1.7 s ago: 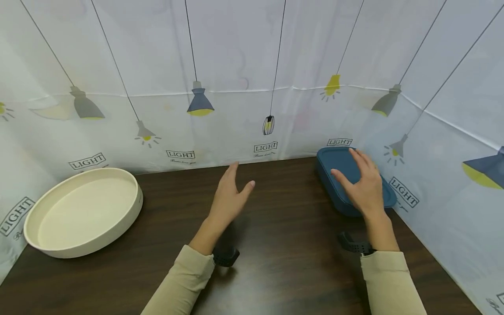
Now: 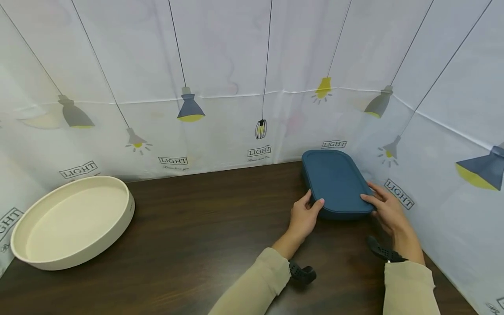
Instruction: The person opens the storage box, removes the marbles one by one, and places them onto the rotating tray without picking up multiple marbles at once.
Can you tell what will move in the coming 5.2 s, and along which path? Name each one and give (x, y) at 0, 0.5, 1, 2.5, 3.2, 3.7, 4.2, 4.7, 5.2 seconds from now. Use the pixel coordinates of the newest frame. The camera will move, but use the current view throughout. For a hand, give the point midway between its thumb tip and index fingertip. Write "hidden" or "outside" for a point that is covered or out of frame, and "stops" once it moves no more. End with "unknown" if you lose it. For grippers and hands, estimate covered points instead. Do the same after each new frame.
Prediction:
blue rectangular storage box: (335, 191) (306, 193) (287, 196) (243, 206) stops
blue box lid: (338, 181) (308, 183) (287, 185) (241, 198) stops
round cream rotating tray: (73, 221) (73, 221) (73, 221) (73, 221) (73, 221) (73, 221) (73, 221) (78, 219) (83, 217)
left hand: (321, 193) (292, 195) (270, 198) (222, 217) (219, 215) (149, 195) (38, 219) unknown
right hand: (367, 187) (337, 186) (317, 187) (275, 197) stops

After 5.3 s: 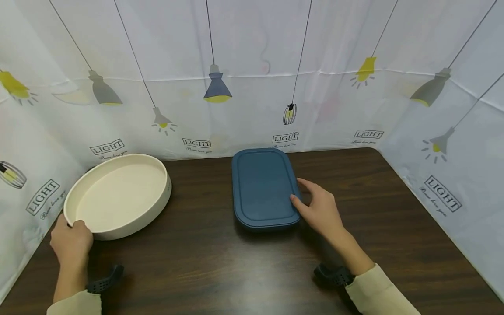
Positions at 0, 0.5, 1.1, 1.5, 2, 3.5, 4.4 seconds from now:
blue box lid: (265, 186) (264, 187) (265, 187) (265, 187) (265, 187) (265, 186) (271, 175)
round cream rotating tray: (118, 196) (132, 197) stops
left hand: (81, 217) (95, 216) unknown
right hand: (298, 188) (268, 214) (265, 217) (265, 215) (266, 215) (266, 217) (278, 201)

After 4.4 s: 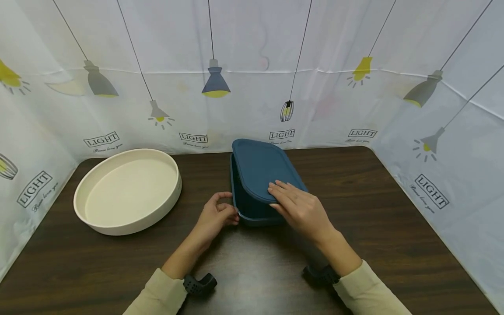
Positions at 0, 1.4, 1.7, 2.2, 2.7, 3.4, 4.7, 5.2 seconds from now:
blue rectangular storage box: (260, 194) (264, 187) (264, 187) (263, 187) (266, 184) (268, 181) stops
blue box lid: (269, 171) (334, 160) (347, 167) (337, 176) (328, 188) stops
left hand: (241, 200) (243, 195) (244, 195) (244, 195) (246, 192) (248, 188) unknown
right hand: (275, 197) (368, 161) (385, 175) (382, 178) (368, 204) (368, 212) (306, 183) (308, 182)

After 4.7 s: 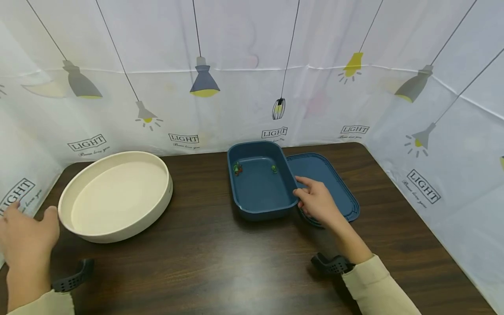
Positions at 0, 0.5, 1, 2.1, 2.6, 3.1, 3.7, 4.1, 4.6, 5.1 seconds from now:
round cream rotating tray: (116, 196) (116, 196) (116, 196) (153, 193) (152, 194) (152, 195) stops
red glass marble: (239, 171) (239, 171) (239, 171) (239, 171) (239, 171) (239, 171) (239, 171) (237, 170) (240, 171) (225, 161)
right hand: (299, 182) (301, 181) (301, 183) (299, 186) (292, 167) (260, 159) (251, 166) (248, 169) (248, 173) (231, 162)

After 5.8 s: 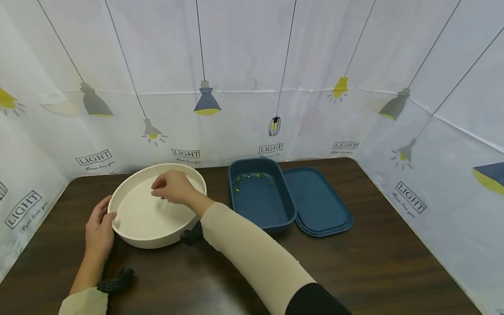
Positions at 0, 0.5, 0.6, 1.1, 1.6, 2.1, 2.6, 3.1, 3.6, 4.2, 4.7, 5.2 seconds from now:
red glass marble: (153, 191) (153, 204) (153, 204) (158, 206) stops
yellow-green glass marble: (237, 190) (237, 190) (237, 190) (237, 190) (237, 190) (237, 190) (237, 190) (236, 188) (237, 187) (221, 167) (170, 185) (165, 199)
right hand: (162, 191) (164, 203) (164, 203) (167, 204) (168, 185) (231, 160) (243, 180) (243, 186) (244, 184) (226, 167) (180, 184) (173, 200)

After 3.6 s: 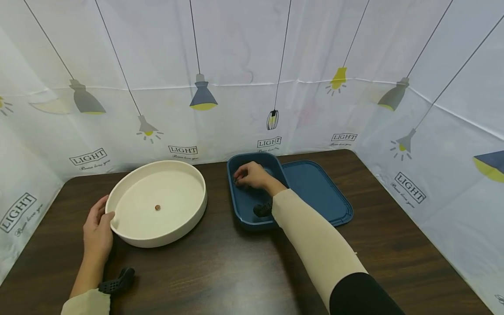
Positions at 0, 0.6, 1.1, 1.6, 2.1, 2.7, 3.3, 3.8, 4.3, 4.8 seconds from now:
yellow-green glass marble: (236, 183) (219, 163) (168, 183) (163, 197) (162, 199) (166, 200) stops
right hand: (243, 180) (225, 164) (178, 182) (172, 198) (172, 198) (201, 156) (240, 166) (243, 179) stops

